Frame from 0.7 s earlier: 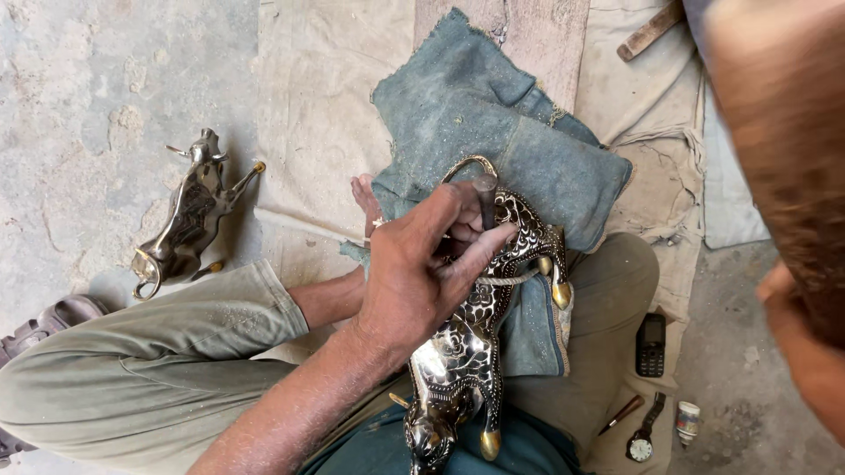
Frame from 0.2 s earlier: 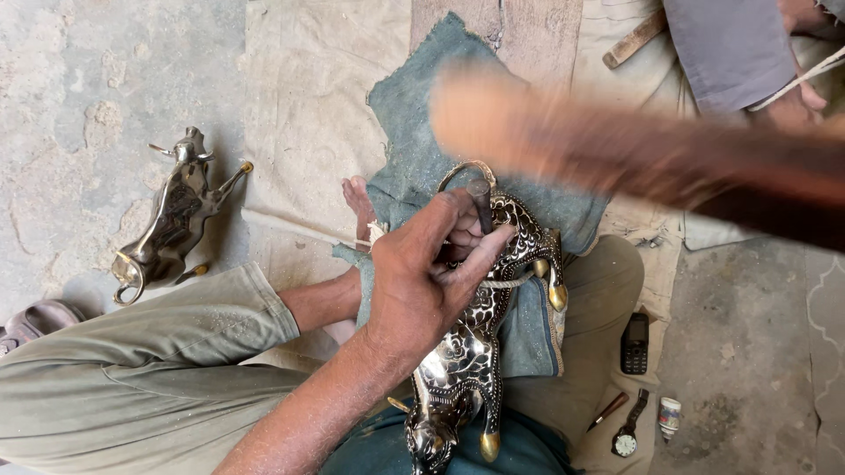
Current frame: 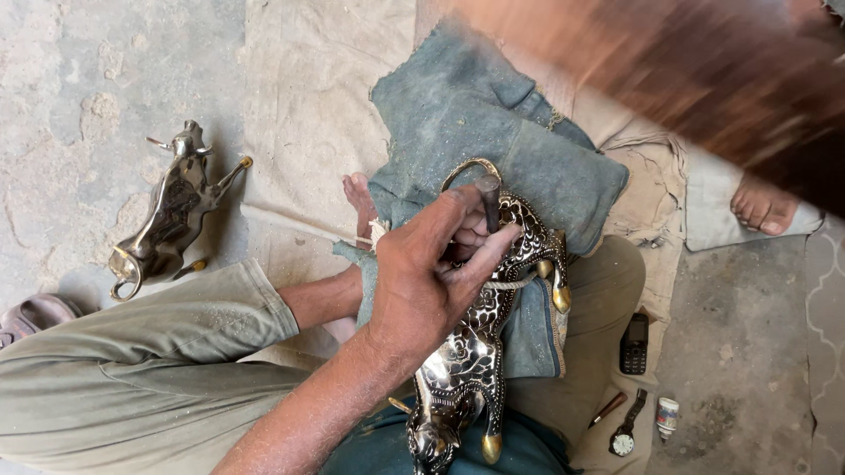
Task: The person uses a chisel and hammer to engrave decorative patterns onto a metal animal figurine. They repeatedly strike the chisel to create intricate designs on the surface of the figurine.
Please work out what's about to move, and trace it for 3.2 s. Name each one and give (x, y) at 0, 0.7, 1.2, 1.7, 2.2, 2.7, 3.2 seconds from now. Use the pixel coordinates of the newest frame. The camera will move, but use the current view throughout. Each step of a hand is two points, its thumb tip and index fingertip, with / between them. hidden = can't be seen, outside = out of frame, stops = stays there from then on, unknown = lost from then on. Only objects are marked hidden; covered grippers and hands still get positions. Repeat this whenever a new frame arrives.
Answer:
small steel chisel: (491, 205) (495, 203) (499, 205) (501, 208) (499, 209) (394, 153) (552, 159)
wooden mallet stick: (693, 82) (734, 102) (666, 142) (663, 157) (842, 154) (757, 346) (720, 229)
left hand: (511, 238)/(483, 211) (510, 236)/(492, 188) (508, 236)/(494, 191) (509, 239)/(496, 193) (506, 239)/(496, 201) (431, 190)/(406, 157) (537, 196)/(558, 140)
right hand: (740, 233)/(747, 218) (735, 225)/(738, 204) (736, 236)/(736, 211) (738, 244)/(735, 214) (761, 239)/(756, 202) (596, 315)/(629, 301) (598, 320)/(623, 291)

